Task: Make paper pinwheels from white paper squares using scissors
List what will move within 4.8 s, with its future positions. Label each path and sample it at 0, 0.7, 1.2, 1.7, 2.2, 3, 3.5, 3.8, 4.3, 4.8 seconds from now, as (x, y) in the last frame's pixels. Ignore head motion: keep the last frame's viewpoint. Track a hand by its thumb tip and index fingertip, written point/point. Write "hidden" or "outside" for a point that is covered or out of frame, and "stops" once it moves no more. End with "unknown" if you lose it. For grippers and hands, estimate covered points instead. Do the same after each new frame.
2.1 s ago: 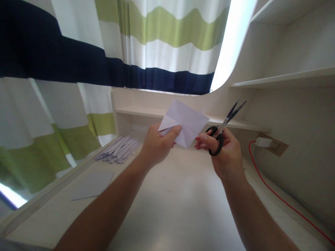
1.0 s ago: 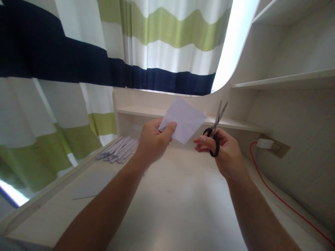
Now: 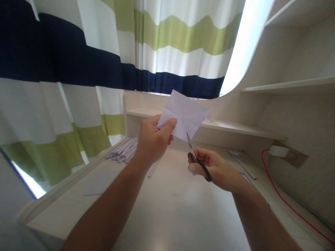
left hand: (176, 119)/(173, 132) (179, 119)/(175, 132) (183, 124)/(176, 132) (181, 125)/(176, 137) stops

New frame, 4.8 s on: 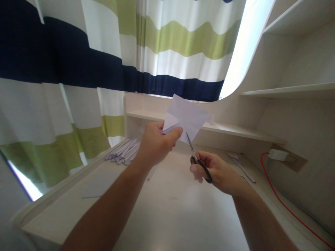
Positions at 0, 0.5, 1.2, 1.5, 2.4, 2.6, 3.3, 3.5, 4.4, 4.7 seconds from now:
creased white paper square: (185, 119) (183, 119) (189, 122) (188, 122) (191, 123) (192, 123) (193, 125) (193, 124) (193, 123) (190, 124)
black-handled scissors: (195, 157) (196, 157) (197, 156) (198, 155) (200, 153) stops
left hand: (182, 129)/(176, 141) (182, 129)/(176, 140) (186, 131)/(178, 145) (185, 131)/(177, 145) (189, 133)/(181, 146) stops
right hand: (187, 170)/(196, 170) (188, 169)/(198, 170) (189, 167)/(198, 169) (189, 166)/(198, 168) (191, 165)/(201, 168) stops

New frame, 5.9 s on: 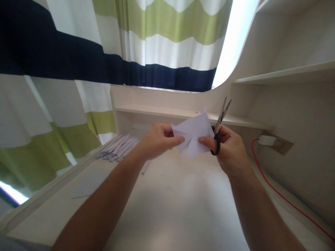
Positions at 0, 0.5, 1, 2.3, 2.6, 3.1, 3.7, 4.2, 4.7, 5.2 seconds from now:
creased white paper square: (194, 135) (199, 127) (196, 132) (175, 111) (178, 112) (179, 112) (179, 112) (180, 112) (178, 113) (176, 113)
black-handled scissors: (217, 129) (222, 127) (224, 127) (188, 148) (188, 145) stops
left hand: (186, 139)/(182, 141) (198, 140)/(192, 147) (200, 138)/(195, 146) (171, 117)/(165, 135) (173, 118)/(167, 136) (174, 118)/(168, 135) (174, 119)/(168, 134) (173, 118)/(168, 133) (172, 119)/(168, 133) (172, 119)/(166, 134)
right hand: (198, 139)/(208, 134) (203, 130)/(207, 129) (204, 131)/(211, 131) (180, 160)/(183, 161) (180, 160)/(184, 159) (179, 160)/(185, 159) (179, 160)/(186, 159) (179, 158)/(187, 158) (181, 158)/(190, 160) (179, 158)/(189, 161)

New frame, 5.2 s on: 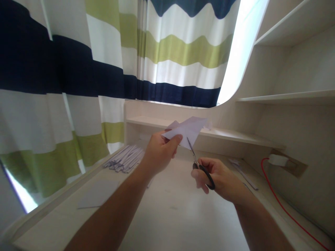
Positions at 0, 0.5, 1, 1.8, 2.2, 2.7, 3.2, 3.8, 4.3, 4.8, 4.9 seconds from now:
creased white paper square: (186, 131) (186, 132) (189, 136) (191, 138) (192, 138) (191, 138) (191, 138) (191, 137) (182, 136) (198, 153) (203, 150)
black-handled scissors: (197, 162) (196, 161) (197, 161) (199, 159) (199, 159) (200, 158) (200, 158) (200, 158) (205, 166) (224, 149) (229, 147)
left hand: (182, 136)/(176, 150) (182, 137)/(177, 148) (186, 140)/(180, 153) (188, 142)/(182, 154) (188, 143)/(183, 155) (188, 143)/(182, 156) (189, 143)/(183, 156) (189, 142)/(182, 155) (181, 137)/(174, 153) (191, 154)/(188, 157) (194, 151)/(191, 151)
right hand: (188, 174)/(197, 178) (188, 172)/(197, 177) (188, 171)/(197, 176) (189, 169)/(198, 175) (189, 168)/(199, 174) (189, 168)/(200, 174) (189, 168)/(200, 173) (189, 167)/(200, 173) (198, 175)/(205, 178) (203, 156)/(212, 150) (207, 152)/(216, 148)

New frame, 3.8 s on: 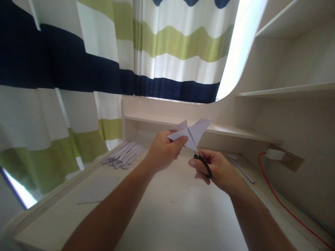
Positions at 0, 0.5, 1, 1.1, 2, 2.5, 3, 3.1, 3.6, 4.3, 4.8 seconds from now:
creased white paper square: (189, 132) (180, 131) (197, 148) (201, 145) (201, 137) (178, 121) (179, 120) (181, 122) stops
black-handled scissors: (198, 153) (203, 161) (222, 144) (227, 142) (229, 140) (215, 146) (191, 162) (191, 162) (192, 159) stops
left hand: (188, 137)/(181, 150) (179, 132)/(172, 148) (189, 149)/(186, 152) (192, 146)/(189, 146) (196, 146)/(191, 154) (175, 129)/(171, 141) (177, 129)/(173, 143) (179, 130)/(174, 144) (181, 131)/(177, 144) (181, 131)/(177, 145) (180, 132)/(173, 149)
right hand: (187, 162)/(198, 168) (196, 170)/(204, 173) (201, 151)/(211, 144) (205, 147)/(214, 143) (206, 145)/(213, 144) (202, 152)/(203, 155) (183, 174)/(186, 172) (183, 173)/(186, 171) (183, 170)/(187, 169) (183, 169)/(188, 170) (184, 168)/(188, 173)

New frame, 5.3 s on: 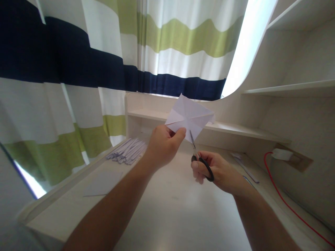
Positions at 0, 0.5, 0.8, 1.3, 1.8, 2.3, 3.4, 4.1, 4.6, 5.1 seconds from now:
creased white paper square: (188, 119) (187, 119) (186, 119) (193, 123) (194, 124) (193, 124) (185, 118) (202, 172) (191, 195) (200, 170)
black-handled scissors: (197, 155) (199, 154) (199, 154) (202, 152) (201, 152) (202, 152) (204, 155) (226, 169) (201, 179) (211, 153)
left hand: (184, 129)/(177, 145) (183, 128)/(178, 144) (183, 128)/(177, 144) (189, 134)/(181, 150) (190, 134)/(182, 149) (189, 133)/(181, 149) (186, 128)/(179, 144) (202, 183)/(196, 191) (189, 191)/(186, 183) (195, 170)/(194, 163)
right hand: (188, 165)/(195, 170) (188, 163)/(198, 169) (188, 163)/(200, 169) (190, 161)/(198, 166) (190, 161)/(200, 166) (190, 161)/(202, 166) (196, 165)/(203, 169) (209, 171)/(217, 172) (198, 192)/(203, 185) (206, 167)/(212, 160)

